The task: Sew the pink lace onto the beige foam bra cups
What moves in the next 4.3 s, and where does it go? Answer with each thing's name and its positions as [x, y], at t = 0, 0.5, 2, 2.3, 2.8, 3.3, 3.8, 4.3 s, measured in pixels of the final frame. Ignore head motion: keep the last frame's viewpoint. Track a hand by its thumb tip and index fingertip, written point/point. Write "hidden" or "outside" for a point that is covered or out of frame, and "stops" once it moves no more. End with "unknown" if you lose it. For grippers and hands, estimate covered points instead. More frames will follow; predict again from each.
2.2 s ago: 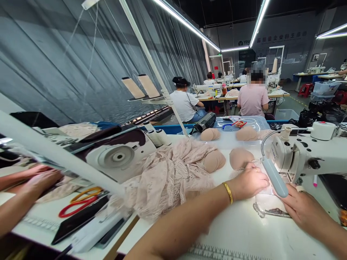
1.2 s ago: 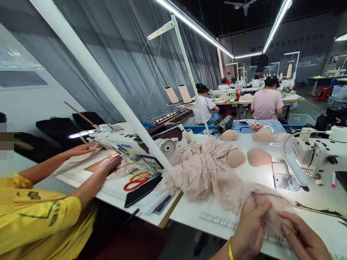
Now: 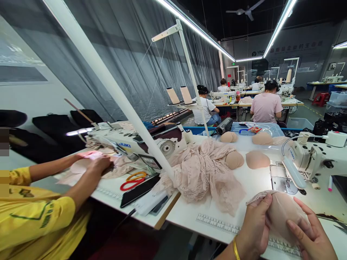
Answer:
pink lace-covered bra cup: [283, 215] [293, 226] [296, 213] [293, 207] [290, 203] [289, 200] [282, 188] [289, 195]
left hand: [272, 194]/[277, 194] [295, 248]/[295, 248] [283, 209]/[284, 211] [275, 198]/[276, 201] [275, 194]/[278, 196] unknown
right hand: [291, 216]/[293, 199] [303, 220]/[295, 213] [301, 196]/[288, 195] [301, 197]/[291, 199] [304, 197]/[296, 199] [303, 190]/[297, 190] [293, 206]/[286, 194] [307, 200]/[304, 203]

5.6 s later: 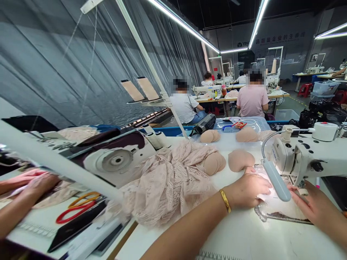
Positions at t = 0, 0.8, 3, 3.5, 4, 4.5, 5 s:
pink lace-covered bra cup: [278, 199] [277, 198] [259, 170] stops
pink lace piece: hidden hidden [235, 230] [243, 258] outside outside [260, 246]
left hand: [260, 196]/[266, 199] [259, 197]/[269, 197] outside [230, 225]/[227, 213] [231, 234]/[221, 229] [242, 219]/[239, 216] [209, 166]/[213, 158]
right hand: [292, 192]/[289, 192] [292, 195]/[289, 192] [275, 227]/[268, 220] [246, 220]/[245, 219] [253, 224]/[255, 232] [270, 228]/[267, 242] [265, 202]/[268, 215]

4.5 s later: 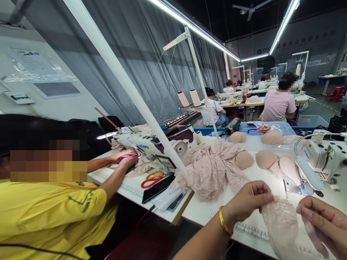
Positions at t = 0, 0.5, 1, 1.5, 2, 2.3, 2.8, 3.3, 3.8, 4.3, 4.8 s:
pink lace piece: [283, 225] [289, 224] [290, 238] [287, 200] [279, 211] [274, 207] [271, 199] [263, 186] [262, 186] [263, 186] [295, 197]
beige foam bra cup: [244, 160] [247, 159] [284, 208] [291, 188] [288, 201] [284, 199] [286, 195] [293, 198] [295, 199] [296, 197] [297, 190]
left hand: [276, 196]/[270, 198] [240, 159]/[242, 154] [273, 202]/[270, 200] [276, 186]/[274, 183] [282, 194]/[282, 197] [272, 181]/[270, 186] [270, 170]/[266, 179] [292, 206]/[285, 205] [296, 204]/[290, 204] [296, 205]/[291, 204] [297, 194]/[294, 193]
right hand: [301, 203]/[297, 217] [293, 191]/[295, 204] [299, 195]/[293, 200] [312, 198]/[305, 189] [306, 203]/[295, 205] [307, 203]/[297, 205] [309, 206]/[295, 206] [311, 203]/[298, 202] [313, 206]/[301, 204] [314, 206]/[299, 201] [312, 198]/[306, 203]

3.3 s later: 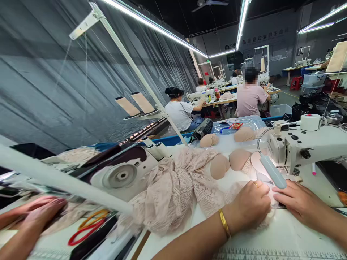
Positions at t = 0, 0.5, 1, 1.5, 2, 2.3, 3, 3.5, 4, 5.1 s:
pink lace piece: [239, 194] [238, 193] [239, 193] [271, 195] [269, 188] [262, 177] [270, 235] [273, 235] [272, 224] [279, 216]
beige foam bra cup: [268, 199] [270, 197] [270, 194] [271, 186] [269, 182] [261, 176] outside [280, 255] [276, 241] [276, 199]
left hand: [269, 207]/[262, 209] [272, 205]/[267, 205] [273, 204]/[268, 205] [273, 191]/[270, 190] [270, 185]/[269, 185] [259, 181]/[264, 180] [258, 219]/[263, 210] [265, 219]/[272, 208] [264, 213]/[271, 202] [267, 212]/[272, 216]
right hand: [285, 198]/[274, 201] [287, 201]/[277, 201] [288, 200]/[275, 199] [286, 192]/[282, 198] [286, 191]/[282, 195] [282, 193]/[278, 196] [290, 236]/[288, 203] [293, 228]/[290, 198] [296, 237]/[292, 197] [288, 188]/[282, 196]

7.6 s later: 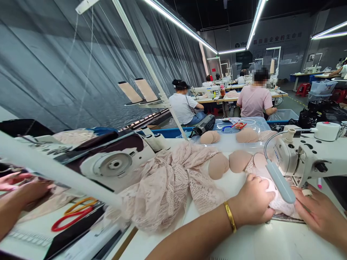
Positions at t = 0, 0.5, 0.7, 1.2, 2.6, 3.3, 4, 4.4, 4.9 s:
pink lace-covered bra cup: [257, 162] [257, 162] [257, 162] [257, 162] [257, 162] [257, 162] [257, 162] [253, 145] [248, 185]
pink lace piece: [278, 199] [280, 203] [277, 197] [277, 197] [277, 198] [272, 192] [271, 183] [266, 172] [271, 194]
beige foam bra cup: [274, 193] [277, 198] [275, 195] [277, 198] [278, 200] [273, 194] [271, 184] [266, 173] [271, 192]
left hand: [275, 211]/[270, 201] [268, 213]/[268, 205] [271, 205]/[269, 199] [266, 198]/[268, 203] [270, 199]/[275, 205] [276, 213]/[271, 217] [269, 186]/[264, 188] [249, 140]/[249, 143] [266, 210]/[269, 211]
right hand: [295, 202]/[285, 193] [296, 200]/[291, 208] [296, 200]/[280, 195] [293, 197]/[285, 199] [296, 197]/[286, 191] [293, 211]/[290, 219] [290, 201]/[285, 206] [290, 201]/[288, 209] [290, 200]/[286, 206]

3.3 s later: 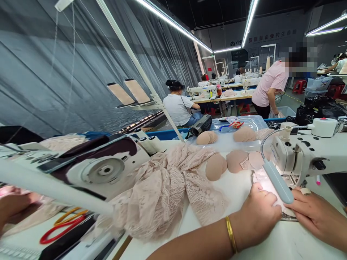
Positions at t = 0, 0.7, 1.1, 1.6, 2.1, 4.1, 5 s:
pink lace-covered bra cup: [254, 161] [254, 161] [248, 145] [246, 186] [243, 187] hidden hidden
pink lace piece: [271, 191] [270, 182] [264, 171] [270, 193] [274, 199] [161, 160] hidden
beige foam bra cup: [272, 194] [270, 183] [264, 172] [270, 191] [273, 197] [163, 160] hidden
left hand: [275, 213]/[271, 216] [268, 185]/[263, 187] [246, 139]/[247, 143] [265, 210]/[268, 210] [270, 200]/[272, 201] [174, 135]/[170, 131] [213, 201]/[223, 180]
right hand: [292, 209]/[290, 218] [289, 199]/[284, 204] [290, 200]/[287, 208] [289, 198]/[286, 205] [290, 199]/[286, 204] [345, 228]/[338, 220] unknown

